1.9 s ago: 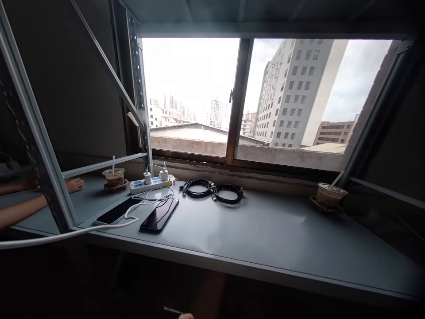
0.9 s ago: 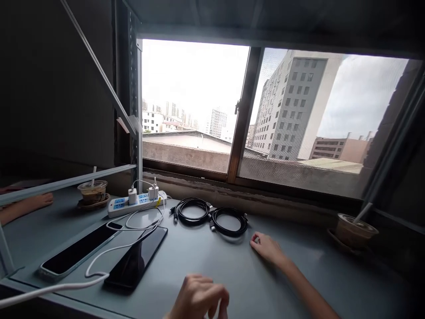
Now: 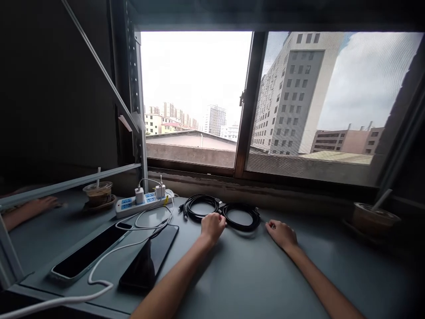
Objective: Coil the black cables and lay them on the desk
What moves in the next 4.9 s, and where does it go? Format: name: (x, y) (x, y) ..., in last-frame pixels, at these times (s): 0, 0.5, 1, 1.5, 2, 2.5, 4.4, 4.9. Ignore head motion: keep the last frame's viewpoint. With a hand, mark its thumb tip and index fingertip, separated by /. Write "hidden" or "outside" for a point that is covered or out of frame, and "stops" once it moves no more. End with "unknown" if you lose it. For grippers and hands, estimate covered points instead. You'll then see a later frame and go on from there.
black cable: (201, 206) (201, 206) (201, 206) (201, 206) (201, 206) (201, 206) (190, 205) (192, 205)
left hand: (222, 216)/(222, 224) (217, 209)/(217, 218) (242, 230)/(234, 242) (245, 234)/(235, 246) (240, 231)/(231, 243) (218, 203)/(216, 212) (221, 203)/(217, 196) unknown
right hand: (267, 222)/(269, 230) (268, 223)/(270, 231) (267, 224)/(270, 232) (267, 223)/(268, 232) (267, 225)/(269, 233) (267, 224)/(269, 232) (265, 207)/(268, 218) (200, 232)/(199, 219)

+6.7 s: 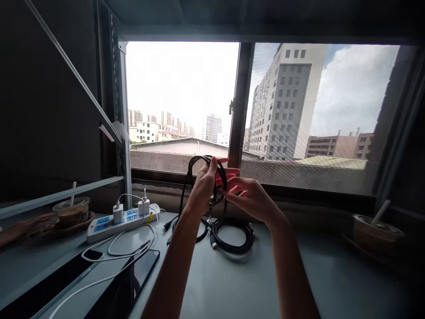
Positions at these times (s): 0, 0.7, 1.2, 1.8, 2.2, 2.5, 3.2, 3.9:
black cable: (205, 182) (225, 185) (221, 201) (218, 189) (223, 194) (222, 188) (222, 198) (219, 177)
left hand: (219, 156)/(229, 159) (198, 158)/(200, 172) unknown
right hand: (223, 195)/(221, 191) (242, 174)/(243, 171) (222, 199)/(222, 191) (239, 183)/(230, 179) (265, 167)/(261, 169) (245, 172)/(247, 176) (268, 155)/(250, 166) (331, 172)/(325, 161)

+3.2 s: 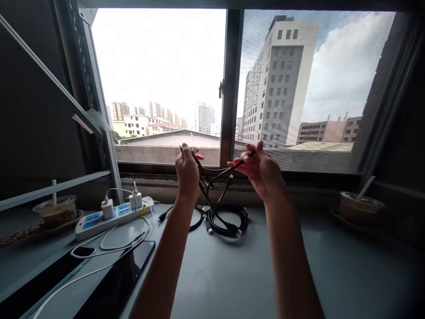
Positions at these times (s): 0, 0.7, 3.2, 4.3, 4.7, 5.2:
black cable: (212, 183) (208, 162) (213, 164) (224, 174) (215, 179) (210, 185)
right hand: (259, 135)/(240, 148) (322, 149)/(316, 138) unknown

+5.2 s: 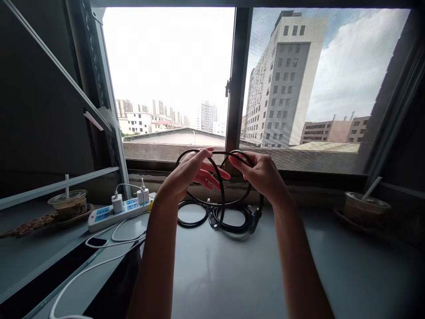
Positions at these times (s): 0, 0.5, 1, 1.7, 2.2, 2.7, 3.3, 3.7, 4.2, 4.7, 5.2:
black cable: (219, 182) (225, 176) (223, 174) (228, 168) (244, 166) (263, 216) (255, 217) (238, 191) (243, 208) (249, 214) (247, 196)
left hand: (215, 155)/(217, 152) (180, 153)/(188, 159) (197, 155)/(195, 153) (186, 136)/(194, 145) (166, 141)/(174, 147) (232, 165)/(228, 179) (224, 147)/(222, 170) (196, 154)/(175, 172) (204, 176)/(204, 185) (234, 181)/(226, 189) (234, 186)/(225, 199)
right hand: (229, 158)/(236, 169) (266, 150)/(264, 156) (275, 139)/(263, 144) (289, 141)/(275, 144) (362, 151)/(346, 149) (318, 141)/(313, 145) (283, 154)/(275, 154) (301, 147)/(295, 145) (311, 139)/(313, 145) (300, 135)/(308, 143) (342, 126)/(342, 151)

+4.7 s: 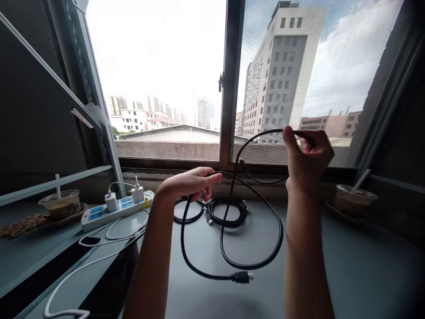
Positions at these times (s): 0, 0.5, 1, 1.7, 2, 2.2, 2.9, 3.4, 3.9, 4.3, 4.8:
black cable: (239, 208) (238, 191) (239, 169) (227, 184) (226, 179) (225, 175) (226, 176) (221, 170) (216, 171) (215, 166) (212, 176)
left hand: (224, 176)/(217, 185) (226, 181)/(218, 195) (218, 159)/(229, 158) (225, 156)/(234, 162) (208, 148)/(215, 158) (207, 141)/(220, 150) (235, 164)/(242, 170) (202, 136)/(193, 162) (182, 133)/(181, 154) (204, 130)/(182, 159) (180, 130)/(182, 145)
right hand: (288, 129)/(296, 138) (327, 119)/(328, 144) (265, 135)/(287, 151) (216, 164)/(221, 178) (260, 150)/(263, 161) (274, 139)/(268, 153) (239, 147)/(237, 146) (258, 148)/(257, 137) (267, 155)/(263, 153) (226, 178)/(228, 173) (236, 153)/(238, 164)

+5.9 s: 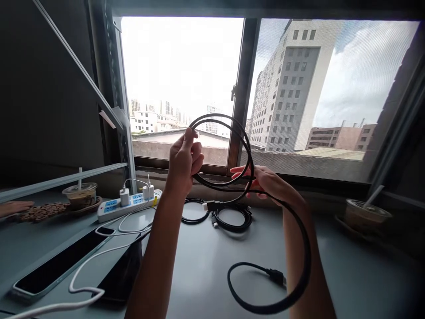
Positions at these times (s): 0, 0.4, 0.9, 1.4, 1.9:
black cable: (229, 168) (224, 164) (223, 172) (215, 167) (241, 179)
left hand: (192, 129)/(199, 139) (182, 129)/(190, 140) (189, 132)/(196, 143) (181, 128)/(187, 141) (269, 183)/(260, 197)
right hand: (243, 165)/(230, 173) (233, 181)/(234, 183) (247, 166)/(244, 166) (255, 169)/(251, 160) (243, 156)/(241, 151)

